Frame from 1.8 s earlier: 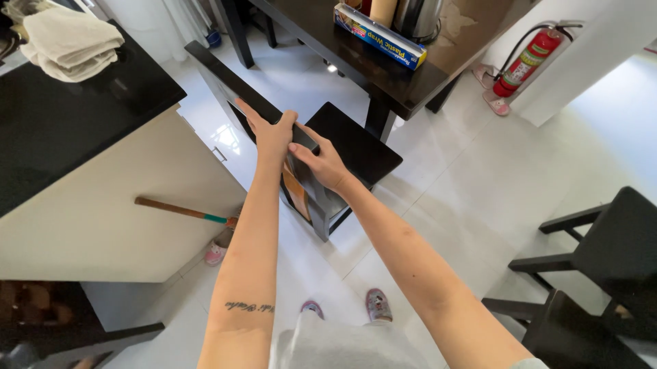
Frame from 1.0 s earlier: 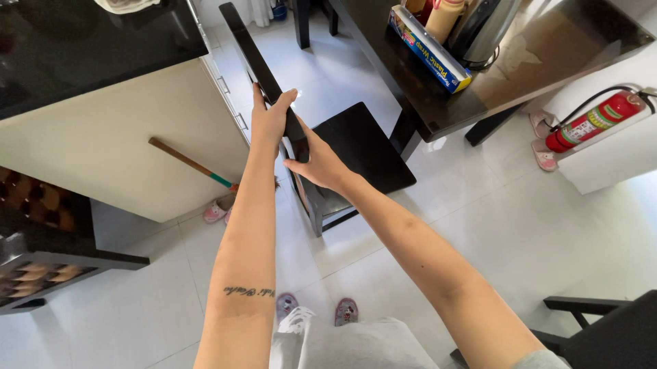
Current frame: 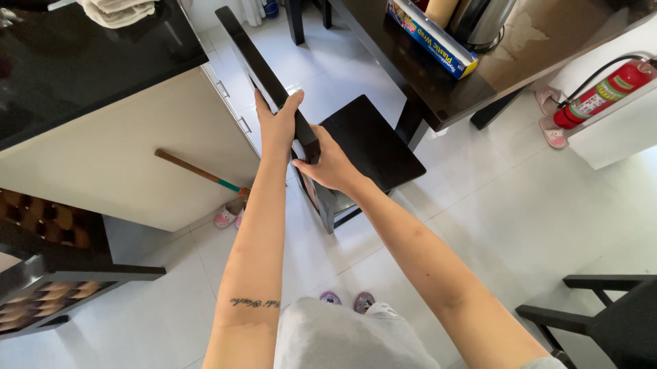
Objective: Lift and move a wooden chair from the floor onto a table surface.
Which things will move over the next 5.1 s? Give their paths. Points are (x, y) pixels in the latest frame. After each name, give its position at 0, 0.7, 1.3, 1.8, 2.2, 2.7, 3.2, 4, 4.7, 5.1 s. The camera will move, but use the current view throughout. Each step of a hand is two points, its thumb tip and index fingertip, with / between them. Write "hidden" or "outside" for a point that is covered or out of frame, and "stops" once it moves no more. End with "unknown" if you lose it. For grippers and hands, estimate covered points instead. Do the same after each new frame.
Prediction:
dark wooden dining chair: (347, 150) (361, 151) (387, 148) (390, 169) (362, 149) (335, 126) (325, 119) (316, 107) (307, 92) (302, 79)
left hand: (301, 94)/(257, 90) (314, 96)/(274, 93) (336, 88)/(301, 88) (333, 89)/(299, 92) (302, 56)/(279, 62) (268, 45)/(249, 44) (262, 45)/(253, 55) (276, 41)/(268, 39) (267, 27)/(246, 27) (261, 13)/(242, 15)
right hand: (295, 163)/(303, 129) (314, 168)/(312, 119) (336, 166)/(337, 115) (355, 163)/(336, 125) (346, 141)/(321, 130) (300, 58)/(294, 54) (276, 67)/(273, 45) (274, 69)/(267, 38) (266, 51)/(261, 21) (260, 33)/(256, 7)

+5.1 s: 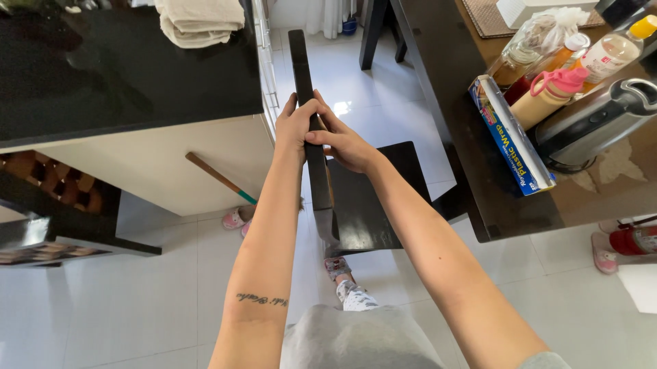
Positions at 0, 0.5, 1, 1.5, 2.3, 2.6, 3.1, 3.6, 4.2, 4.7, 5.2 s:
dark wooden dining chair: (341, 184) (338, 155) (338, 139) (337, 143) (346, 146) (336, 151) (318, 143) (312, 139) (313, 132) (316, 113) (318, 93)
left hand: (318, 108)/(298, 93) (314, 70)/(298, 72) (308, 47)/(306, 50) (308, 55)/(300, 59) (313, 58)/(310, 54) (314, 60)/(306, 57) (298, 57)/(286, 57) (293, 55)/(284, 55) (292, 51)/(284, 51) (295, 31)/(287, 34) (300, 12)/(292, 17)
right hand: (309, 137)/(315, 94) (309, 104)/(316, 71) (305, 83)/(313, 51) (306, 89)/(314, 57) (310, 96)/(318, 66) (311, 97)/(320, 65) (297, 90)/(305, 59) (293, 86)/(299, 54) (292, 79)/(298, 50) (295, 61)/(301, 31) (301, 39)/(305, 13)

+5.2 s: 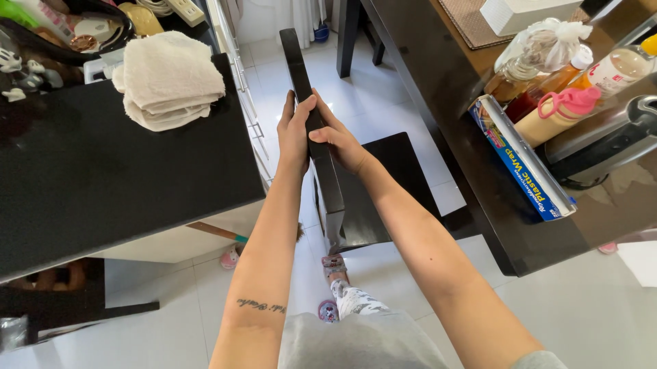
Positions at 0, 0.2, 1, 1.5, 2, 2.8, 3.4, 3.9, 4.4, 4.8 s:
dark wooden dining chair: (341, 184) (340, 176) (337, 166) (338, 174) (334, 176) (339, 194) (331, 197) (342, 193) (349, 186) (371, 172)
left hand: (310, 99)/(294, 93) (308, 90)/(293, 85) (291, 80)/(292, 82) (287, 119)/(308, 122) (290, 117)/(311, 115) (292, 104)/(314, 109) (278, 109)/(300, 116) (289, 108)/(310, 118) (301, 110)/(318, 120) (320, 104)/(336, 110)
right hand: (317, 135)/(312, 92) (315, 125)/(310, 83) (308, 107)/(307, 74) (322, 112)/(313, 102) (320, 120)/(312, 105) (288, 164)/(318, 94) (288, 168)/(300, 98) (305, 165)/(311, 92) (326, 164)/(325, 92) (357, 153)/(347, 83)

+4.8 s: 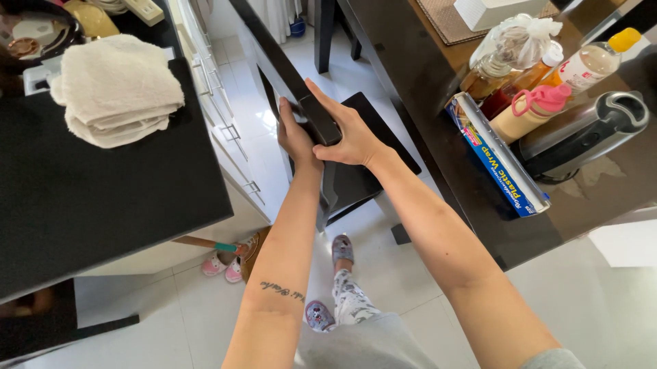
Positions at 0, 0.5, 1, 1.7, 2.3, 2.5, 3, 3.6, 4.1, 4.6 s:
dark wooden dining chair: (337, 172) (341, 162) (353, 155) (361, 154) (364, 160) (364, 160) (352, 139) (329, 123) (329, 123) (327, 117)
left hand: (282, 100)/(300, 106) (299, 84)/(315, 86) (331, 76)/(336, 69) (357, 72)/(354, 65) (366, 76)/(353, 73) (364, 77)/(353, 73) (355, 75)/(345, 79) (309, 32)/(277, 39) outside outside
right hand: (320, 153)/(307, 78) (344, 129)/(331, 57) (386, 113)/(372, 45) (412, 105)/(403, 44) (422, 113)/(411, 51) (420, 113)/(411, 52) (427, 118)/(393, 78) (377, 26)/(362, 16) (307, 14)/outside (289, 23)/outside

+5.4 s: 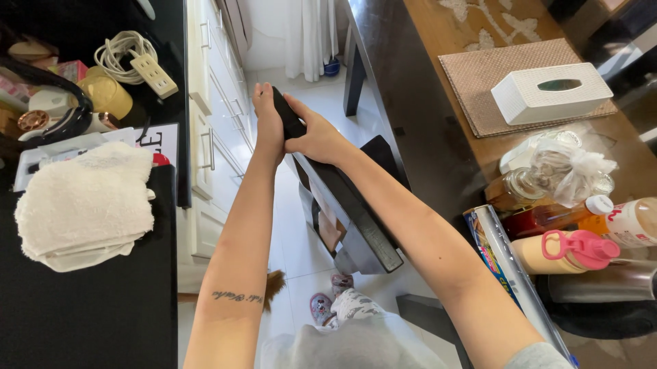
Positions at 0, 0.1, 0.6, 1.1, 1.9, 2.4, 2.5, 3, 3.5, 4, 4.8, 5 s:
dark wooden dining chair: (341, 199) (342, 196) (340, 179) (342, 162) (351, 154) (349, 153) (347, 151) (339, 144) (337, 142) (337, 141) (339, 145) (340, 146)
left hand: (265, 87)/(260, 84) (265, 88)/(260, 87) (280, 85)/(269, 86) (305, 81)/(292, 81) (343, 90)/(312, 87) (342, 86)/(313, 84) (341, 84)/(312, 80) (330, 62)/(296, 63) (323, 36)/(304, 38) (313, 28)/(299, 27) (304, 37)/(282, 31) (306, 37)/(282, 33)
right hand: (288, 148)/(286, 93) (294, 147)/(290, 94) (311, 119)/(304, 92) (342, 105)/(328, 93) (361, 105)/(347, 94) (361, 101)/(348, 92) (359, 98)/(345, 91) (341, 80)/(330, 72) (332, 61)/(323, 43) (319, 47)/(310, 26) (311, 51)/(296, 32) (312, 52)/(297, 34)

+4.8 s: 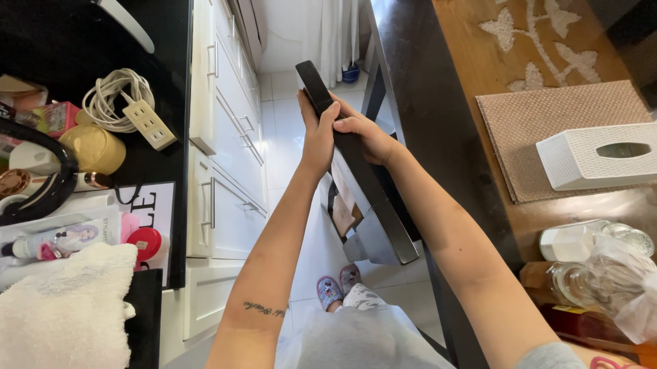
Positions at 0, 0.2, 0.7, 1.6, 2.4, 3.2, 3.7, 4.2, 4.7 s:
dark wooden dining chair: (355, 180) (357, 182) (363, 182) (382, 161) (408, 147) (399, 128) (383, 113) (387, 101) (401, 110)
left hand: (331, 104)/(305, 87) (333, 105)/(304, 89) (340, 106)/(313, 86) (365, 100)/(347, 89) (398, 104)/(370, 93) (398, 82)/(367, 70) (377, 53)/(343, 41) (374, 18)/(337, 12) (390, 31)/(352, 10)
right hand: (339, 125)/(321, 93) (340, 126)/(321, 94) (347, 126)/(329, 97) (388, 107)/(367, 91) (432, 105)/(400, 101) (419, 82)/(395, 79) (395, 56)/(373, 50) (398, 36)/(374, 33) (418, 62)/(394, 58)

